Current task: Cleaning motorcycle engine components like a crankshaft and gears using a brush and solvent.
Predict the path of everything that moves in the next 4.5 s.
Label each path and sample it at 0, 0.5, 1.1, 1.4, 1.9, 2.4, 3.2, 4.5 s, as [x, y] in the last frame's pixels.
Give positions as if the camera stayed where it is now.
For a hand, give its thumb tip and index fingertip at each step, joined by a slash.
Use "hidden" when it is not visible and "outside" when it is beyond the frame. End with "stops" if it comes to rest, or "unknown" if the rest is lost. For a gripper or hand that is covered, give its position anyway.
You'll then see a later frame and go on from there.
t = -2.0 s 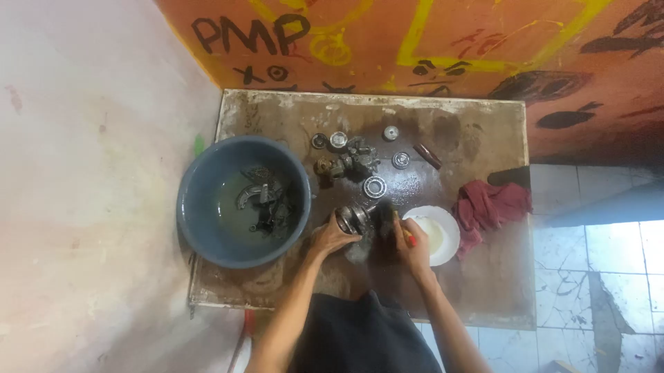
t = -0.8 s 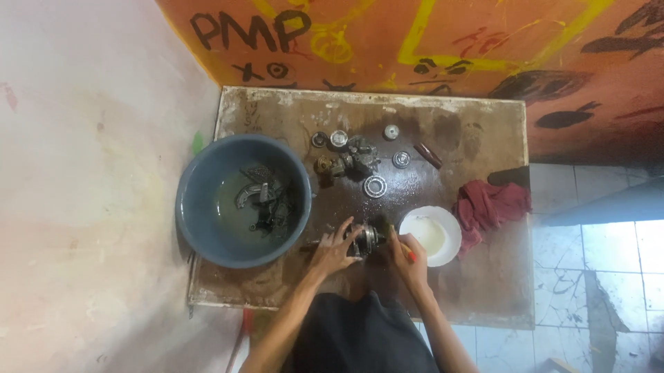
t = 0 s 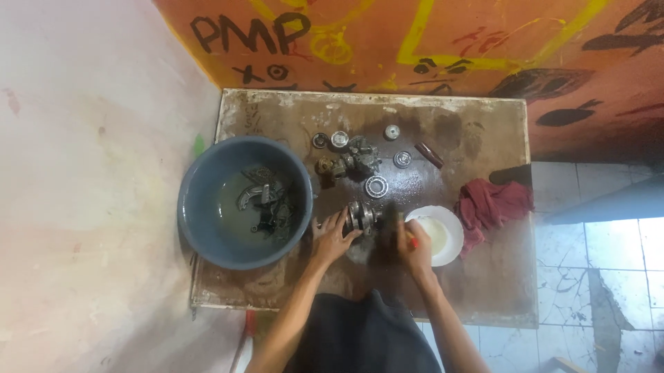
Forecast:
yellow paintbrush with red tip: [404, 228] [375, 249] [381, 244] [383, 237] [369, 236] [384, 252] [374, 259] [387, 244]
left hand: [360, 232]/[345, 207] [345, 235]/[345, 203] [345, 220]/[347, 206] [360, 246]/[348, 214] [360, 240]/[347, 217] [358, 231]/[342, 206] [353, 223]/[338, 207] [349, 218]/[337, 203]
right hand: [400, 223]/[401, 228] [375, 256]/[383, 261] [380, 250]/[383, 254] [382, 237]/[382, 238] [366, 242]/[368, 240] [385, 256]/[387, 258] [378, 272]/[376, 267] [384, 245]/[382, 247]

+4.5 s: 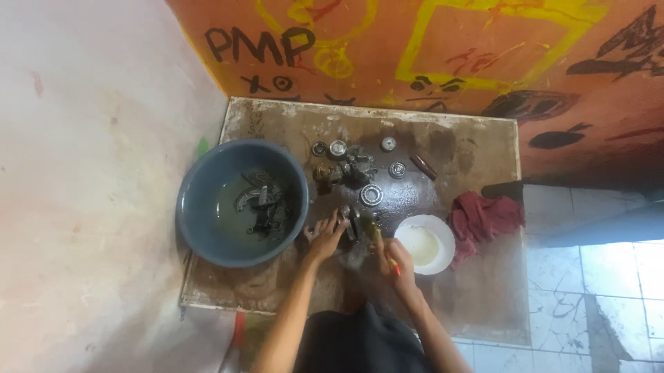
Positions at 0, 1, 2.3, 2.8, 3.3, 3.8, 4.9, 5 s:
yellow paintbrush with red tip: [381, 245] [376, 255] [394, 229] [401, 230] [390, 237] [383, 242] [389, 238] [380, 244]
left hand: [346, 222]/[334, 209] [345, 219]/[335, 210] [358, 224]/[338, 208] [359, 229]/[338, 210] [363, 235]/[339, 208] [364, 244]/[342, 211] [358, 243]/[338, 220] [359, 242]/[336, 218]
right hand: [378, 246]/[376, 248] [383, 250]/[375, 256] [391, 226]/[392, 230] [398, 226]/[401, 234] [388, 238]/[389, 239] [381, 244]/[386, 243] [387, 238]/[389, 240] [378, 244]/[381, 243]

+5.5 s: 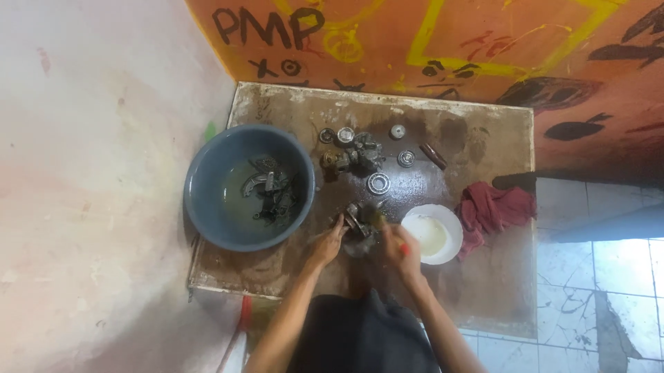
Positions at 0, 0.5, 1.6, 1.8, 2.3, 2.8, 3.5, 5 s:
yellow paintbrush with red tip: [388, 231] [373, 249] [360, 247] [364, 237] [354, 252] [394, 243] [392, 245] [396, 232]
left hand: [344, 230]/[341, 214] [344, 228]/[342, 226] [331, 239]/[333, 236] [331, 239]/[330, 234] [329, 237]/[322, 231] [340, 236]/[338, 214] [359, 221]/[353, 211] [353, 218]/[340, 217]
right hand: [385, 229]/[385, 229] [374, 258]/[379, 257] [359, 258]/[363, 256] [362, 243]/[365, 248] [359, 260]/[353, 256] [392, 245]/[392, 240] [393, 249]/[391, 240] [398, 228]/[399, 236]

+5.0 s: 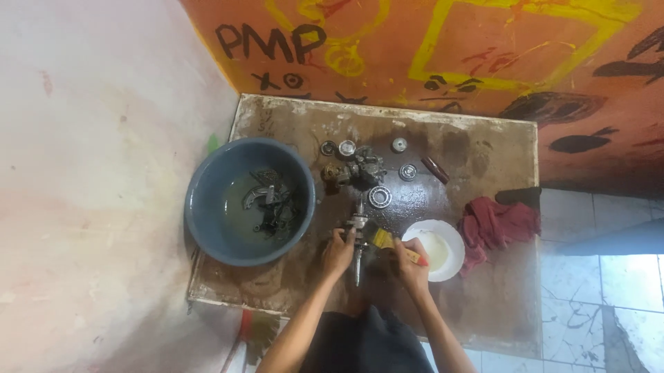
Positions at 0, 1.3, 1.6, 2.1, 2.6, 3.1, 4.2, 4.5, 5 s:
metal crankshaft: [357, 230] [347, 229] [341, 227] [346, 229] [350, 232] stops
yellow paintbrush with red tip: [395, 246] [387, 247] [378, 243] [389, 244] [393, 252] [386, 247] [368, 242] [386, 225] [385, 221]
left hand: [352, 230]/[339, 229] [341, 225]/[338, 212] [345, 222]/[332, 214] [356, 233]/[341, 218] [359, 241]/[346, 219] [362, 241]/[332, 220] [355, 238]/[336, 218] [358, 240]/[338, 218] [360, 240]/[338, 218]
right hand: [397, 242]/[398, 250] [384, 245]/[384, 246] [377, 242]/[378, 244] [388, 243]/[385, 248] [392, 249]/[393, 254] [386, 248]/[387, 249] [363, 242]/[368, 239] [382, 224]/[384, 226] [382, 221]/[384, 219]

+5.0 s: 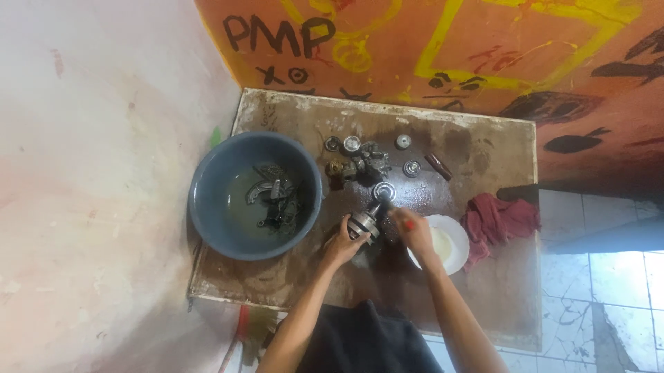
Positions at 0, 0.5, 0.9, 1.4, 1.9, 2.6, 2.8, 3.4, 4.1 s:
metal crankshaft: [362, 226] [360, 226] [360, 226] [354, 223] [349, 213] [358, 229] [355, 226] stops
yellow paintbrush with red tip: [395, 216] [384, 233] [370, 237] [394, 237] [383, 246] [405, 252] [397, 249] [383, 242] [386, 241]
left hand: [369, 236]/[346, 214] [369, 241]/[343, 211] [371, 242]/[356, 231] [364, 232]/[336, 208] [359, 215]/[338, 196] [368, 234]/[341, 216] [363, 231]/[346, 208] [349, 224]/[341, 214] [346, 220]/[343, 216]
right hand: [392, 216]/[394, 214] [386, 233]/[386, 232] [370, 236]/[370, 235] [392, 235]/[391, 235] [381, 245]/[380, 242] [408, 249]/[408, 251] [399, 248]/[399, 250] [388, 239]/[387, 246] [390, 236]/[390, 244]

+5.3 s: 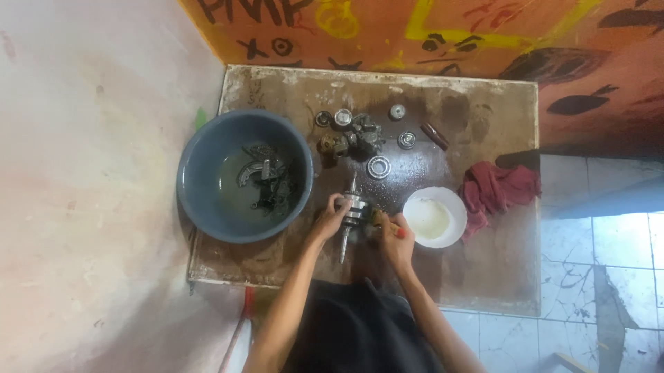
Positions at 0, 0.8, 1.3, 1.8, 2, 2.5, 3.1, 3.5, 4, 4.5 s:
yellow paintbrush with red tip: [385, 222] [398, 227] [400, 223] [395, 224] [398, 220] [387, 224] [391, 217] [385, 219] [396, 217] [400, 217]
left hand: [349, 201]/[341, 195] [356, 203]/[358, 200] [353, 218]/[342, 196] [353, 218]/[341, 199] [356, 214]/[336, 199] [353, 208]/[338, 198] [352, 209]/[334, 197] stops
right hand: [385, 216]/[388, 226] [403, 222]/[401, 234] [403, 218]/[406, 232] [394, 219]/[394, 221] [397, 213]/[396, 222] [385, 222]/[385, 223] [388, 216]/[386, 216] [386, 220]/[386, 218] [393, 216]/[393, 217] [394, 215]/[390, 218]

